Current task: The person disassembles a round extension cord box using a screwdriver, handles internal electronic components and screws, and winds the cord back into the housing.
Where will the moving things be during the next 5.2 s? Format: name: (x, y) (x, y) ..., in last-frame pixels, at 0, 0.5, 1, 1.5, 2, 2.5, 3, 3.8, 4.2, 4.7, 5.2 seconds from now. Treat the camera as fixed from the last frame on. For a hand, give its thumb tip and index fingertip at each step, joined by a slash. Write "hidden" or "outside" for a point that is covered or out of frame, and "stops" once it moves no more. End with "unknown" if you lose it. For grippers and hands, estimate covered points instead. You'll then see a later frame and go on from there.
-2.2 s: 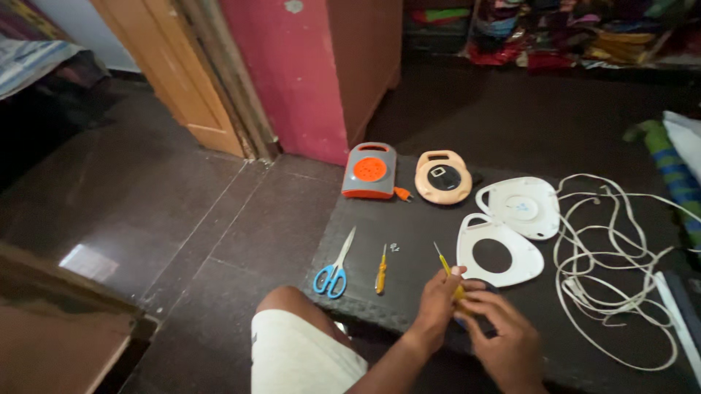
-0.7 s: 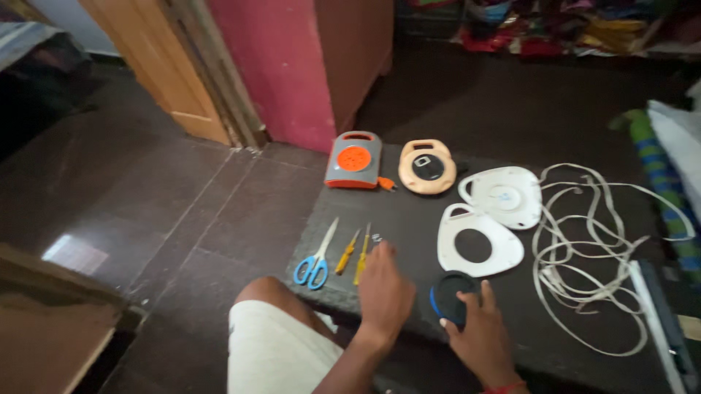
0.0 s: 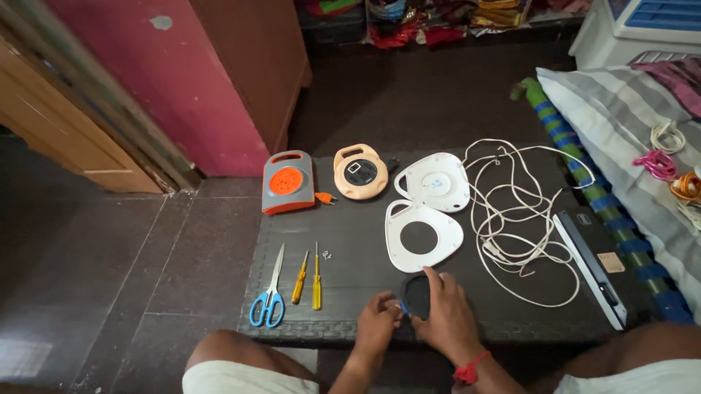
round black cover: (418, 295) (408, 297) (401, 296) (401, 296) (412, 287) (440, 295) (457, 285) (492, 272) (501, 274) stops
round blue socket plate: (404, 308) (392, 308) (386, 308) (383, 300) (383, 300) (373, 295) (376, 289) stops
small metal screws: hidden hidden hidden hidden hidden hidden hidden (459, 288) (447, 296) (430, 307) (428, 305)
left hand: (396, 307)/(392, 295) (383, 290)/(410, 287) (377, 280)/(399, 283) (372, 277)/(395, 278) (364, 276)/(389, 269) (348, 276)/(368, 270) (371, 284)/(361, 264) (400, 321)/(421, 295) (399, 324)/(418, 308) (413, 321)/(424, 310) (412, 321)/(426, 305)
right hand: (416, 321)/(426, 265) (400, 317)/(410, 271) (389, 319)/(402, 266) (386, 318)/(402, 265) (399, 306)/(417, 260) (462, 282)/(428, 293) (466, 284)/(475, 277) (501, 279)/(514, 261) (441, 301)/(443, 283) (440, 310)/(433, 308) (440, 311)/(430, 302)

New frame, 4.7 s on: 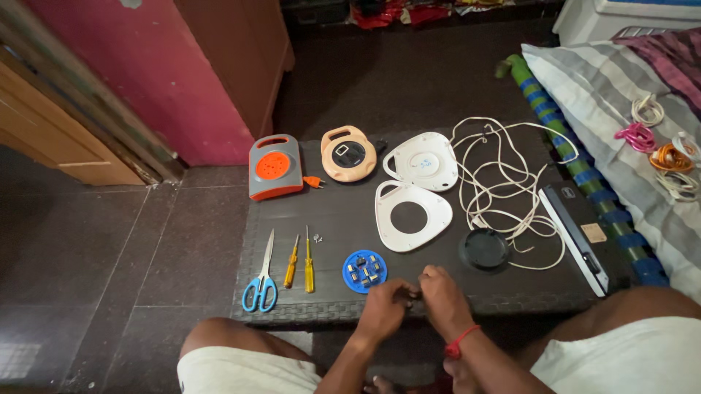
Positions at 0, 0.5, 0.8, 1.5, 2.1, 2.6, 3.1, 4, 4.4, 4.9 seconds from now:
round black cover: (484, 250) (484, 250) (484, 250) (484, 250) (484, 250) (484, 250) (484, 250) (484, 250) (488, 244) (459, 238)
small metal screws: (419, 287) (418, 285) (423, 283) hidden hidden (337, 238) stops
left hand: (403, 302)/(413, 290) (402, 302)/(415, 286) (409, 301)/(418, 287) (371, 272)/(381, 263) (305, 246)/(309, 237) (212, 266)/(205, 241) (304, 155)/(304, 160) (311, 247)/(310, 248) (425, 296)/(423, 294) (418, 278)/(408, 281)
right hand: (429, 289)/(422, 288) (429, 290)/(419, 282) (426, 284)/(423, 278) (425, 270)/(417, 267) (421, 275)/(411, 272) (425, 277)/(416, 273) (433, 277)/(423, 274) (480, 259)/(478, 256) (491, 244)/(512, 210) (451, 255)/(456, 216)

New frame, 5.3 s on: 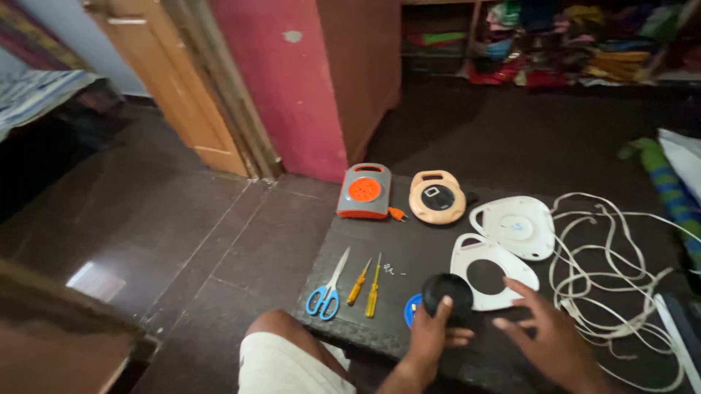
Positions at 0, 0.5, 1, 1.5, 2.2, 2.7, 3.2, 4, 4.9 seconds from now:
round black cover: (447, 295) (419, 238) (410, 229) (408, 234) stops
short white wire: (619, 375) (619, 375) (619, 375) (631, 364) (588, 373) (591, 337) (560, 368) (535, 361) (537, 369)
left hand: (446, 299)/(446, 296) (416, 233)/(409, 244) (429, 237)/(397, 224) (539, 381)/(542, 359) (558, 370)/(560, 343) (539, 340)/(544, 332) (527, 346)/(530, 347) (489, 356)/(495, 350) (459, 328)/(464, 316)
right hand: (495, 323)/(507, 279) (544, 328)/(544, 313) (700, 345)/(687, 337) (606, 345)/(622, 327) (562, 363)/(563, 357) (539, 368)/(543, 370) (528, 343)/(521, 319) (516, 347)/(513, 334) (509, 338)/(509, 331)

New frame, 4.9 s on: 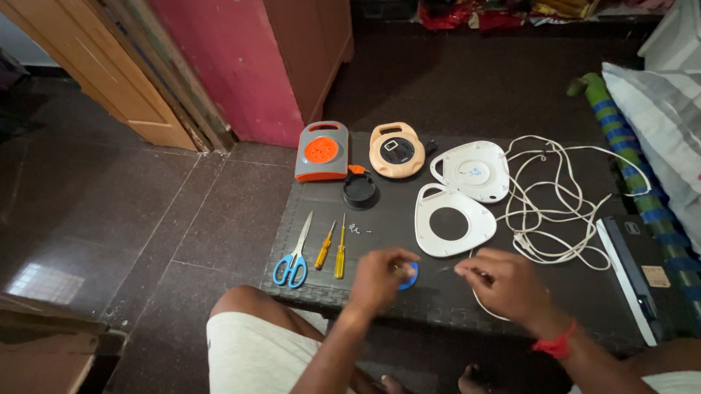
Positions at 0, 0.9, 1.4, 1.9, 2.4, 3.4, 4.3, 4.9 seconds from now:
round blue socket plate: (406, 275) (410, 272) (416, 272) (416, 272) (416, 272) (416, 272) (455, 292) (470, 280)
short white wire: (478, 298) (473, 303) (471, 284) (470, 289) (469, 288) (479, 304) (490, 300) (497, 278)
left hand: (412, 272)/(416, 260) (407, 283)/(393, 282) (438, 287)/(435, 286) (438, 284)/(436, 289) (431, 273)/(427, 305) (391, 270)/(387, 253) (433, 276)/(434, 284) (443, 281)/(428, 256)
right hand: (458, 273)/(458, 267) (461, 272)/(462, 268) (449, 283)/(448, 278) (449, 291)/(449, 289) (450, 291)/(451, 290) (452, 281)/(454, 279) (451, 292)/(452, 291) (471, 276)/(472, 270)

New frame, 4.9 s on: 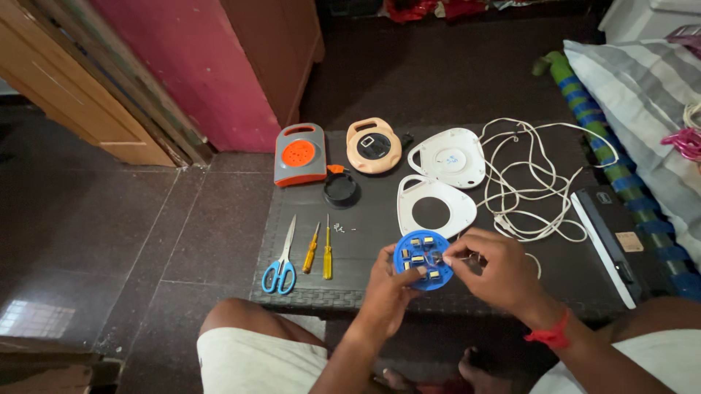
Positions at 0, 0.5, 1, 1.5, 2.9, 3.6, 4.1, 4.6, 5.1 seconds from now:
round blue socket plate: (423, 259) (407, 263) (403, 264) (390, 262) (388, 263) (383, 263) (380, 263) (381, 261) (386, 263)
short white wire: (471, 259) (470, 264) (459, 266) (461, 263) (455, 263) (454, 263) (449, 270) (452, 268) (456, 259)
left hand: (422, 269)/(408, 246) (419, 258)/(403, 244) (416, 261)/(398, 247) (411, 260)/(391, 248) (418, 263)/(399, 250) (411, 258)/(389, 246) (406, 258)/(384, 246) (419, 266)/(394, 242) (417, 261)/(395, 243)
right hand: (447, 261)/(448, 255) (442, 267)/(441, 256) (440, 273)/(436, 261) (437, 266)/(436, 257) (434, 266)/(432, 261) (434, 264)/(432, 259) (426, 274)/(423, 263) (427, 264)/(425, 256) (433, 263)/(433, 259)

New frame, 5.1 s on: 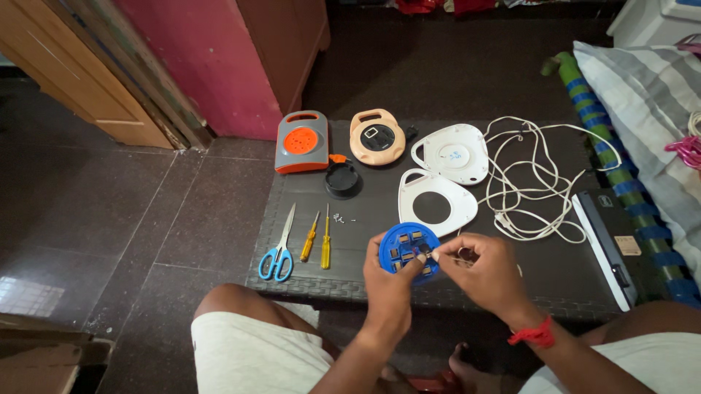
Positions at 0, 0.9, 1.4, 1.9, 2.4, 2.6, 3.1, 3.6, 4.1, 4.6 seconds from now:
short white wire: (462, 255) (457, 256) (456, 257) (462, 268) (469, 267) (468, 269) (467, 258) (467, 265) stops
left hand: (423, 255)/(401, 235) (418, 253)/(400, 238) (424, 261)/(403, 239) (420, 260)/(396, 224) (437, 264)/(422, 249) (429, 257)/(426, 248) (425, 252)/(421, 243) (433, 260)/(422, 241) (429, 257)/(416, 251) (433, 261)/(407, 248)
right hand: (439, 258)/(439, 254) (438, 261)/(439, 259) (438, 259)/(434, 246) (449, 248)/(443, 244) (439, 264)/(438, 253) (443, 267)/(440, 257) (450, 257)/(442, 247) (443, 261)/(443, 251) stops

